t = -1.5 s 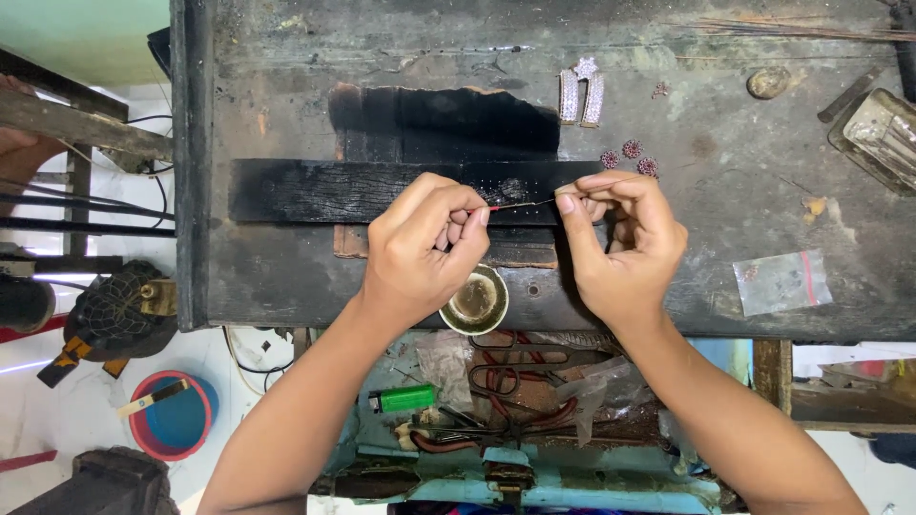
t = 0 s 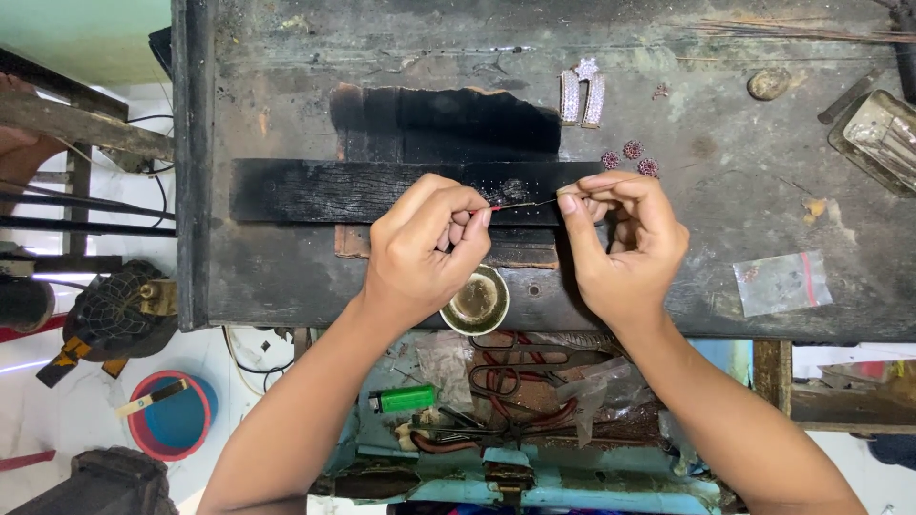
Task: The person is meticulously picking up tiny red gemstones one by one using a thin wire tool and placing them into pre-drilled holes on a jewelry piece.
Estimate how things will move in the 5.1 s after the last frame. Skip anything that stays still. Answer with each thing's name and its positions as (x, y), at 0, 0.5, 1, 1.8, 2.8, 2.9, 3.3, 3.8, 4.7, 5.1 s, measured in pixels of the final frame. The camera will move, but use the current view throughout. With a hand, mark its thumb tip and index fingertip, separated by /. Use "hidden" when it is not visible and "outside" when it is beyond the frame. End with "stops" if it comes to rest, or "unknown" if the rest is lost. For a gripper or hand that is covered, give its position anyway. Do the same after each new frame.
red-handled needle tool: (499, 207) (501, 207) (502, 208) (502, 208) (501, 208) (500, 208) (500, 208) (457, 261) (447, 298) (449, 298)
left hand: (482, 208)/(487, 210) (482, 209)/(487, 208) (481, 211)/(488, 209) (481, 210)/(489, 209) (479, 211)/(487, 210) (479, 210)/(485, 209) (479, 209)/(485, 208) (436, 260)/(441, 262) (432, 294)/(436, 302) (434, 294)/(440, 302)

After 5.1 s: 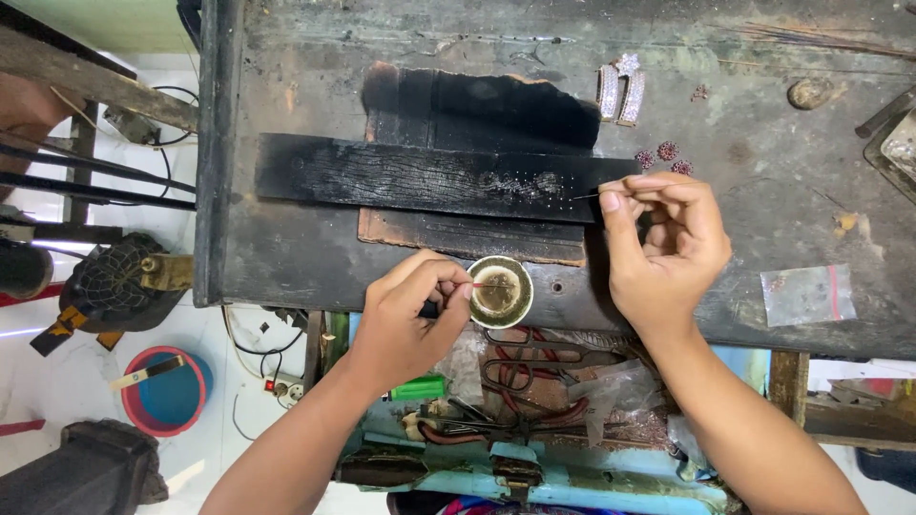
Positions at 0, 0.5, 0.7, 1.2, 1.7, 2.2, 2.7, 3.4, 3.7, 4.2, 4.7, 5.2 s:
red-handled needle tool: (481, 286) (483, 285) (479, 278) (480, 277) (482, 276) (483, 277) (482, 276) (482, 276) (483, 275) (523, 186) stops
thin metal wire pick: (587, 197) (588, 195) (587, 195) (587, 195) (587, 194) (587, 194) (586, 192) (587, 194) (589, 192) (577, 182) (569, 180) (567, 182)
left hand: (466, 281)/(472, 289) (467, 279)/(473, 287) (462, 276)/(467, 281) (462, 273)/(468, 279) (463, 275)/(468, 280) (464, 272)/(470, 278) (464, 274)/(470, 279) (465, 272)/(469, 277) (464, 268)/(468, 276) (498, 184)/(505, 190) stops
right hand: (612, 185)/(632, 189) (610, 182)/(632, 188) (613, 181)/(632, 188) (611, 182)/(632, 189) (613, 182)/(633, 189) (612, 183)/(632, 187) (613, 182)/(633, 187) (613, 181)/(632, 187) (615, 181)/(635, 186) (598, 174)/(622, 177) (591, 174)/(609, 174) (589, 172)/(605, 175)

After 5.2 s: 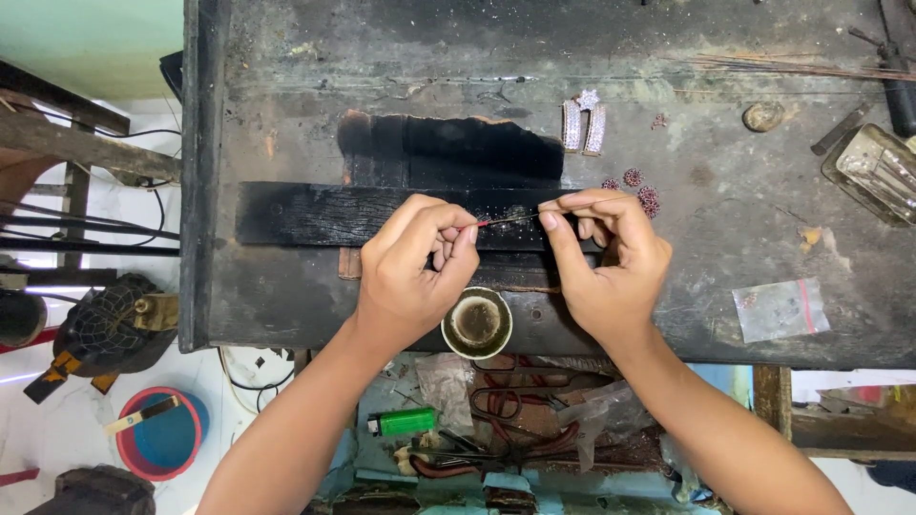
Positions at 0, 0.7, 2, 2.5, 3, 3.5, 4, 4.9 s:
red-handled needle tool: (488, 222) (488, 222) (487, 223) (465, 280) (454, 313) (454, 316) (455, 315) (494, 223)
left hand: (466, 225)/(471, 223) (464, 224)/(472, 222) (462, 223)/(470, 222) (447, 275)/(454, 282) (437, 311)/(443, 316) (438, 311)/(444, 318) (438, 312)/(444, 320) (470, 224)/(478, 224)

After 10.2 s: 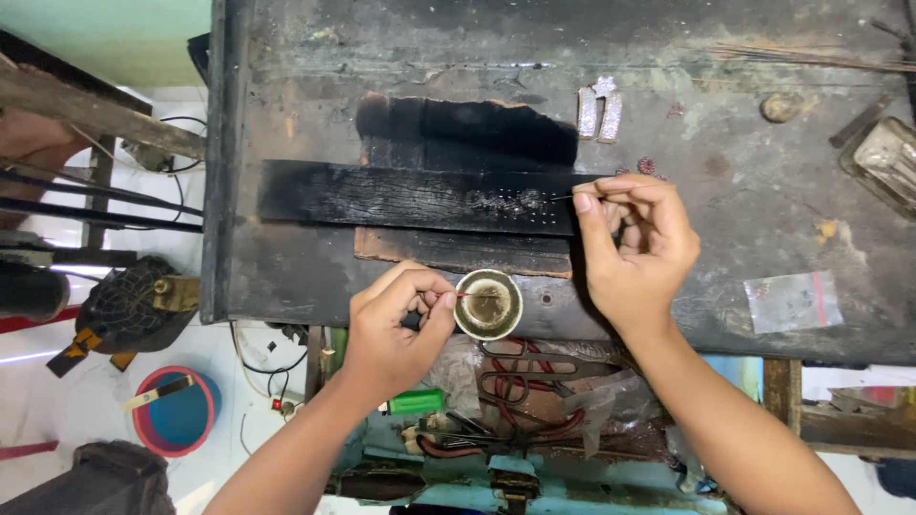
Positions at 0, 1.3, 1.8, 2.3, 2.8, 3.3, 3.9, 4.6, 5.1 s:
red-handled needle tool: (465, 293) (470, 296) (471, 295) (522, 208) stops
left hand: (449, 289)/(453, 296) (456, 290)/(460, 299) (455, 289)/(458, 296) (498, 209)/(503, 212) (507, 204)/(512, 206) stops

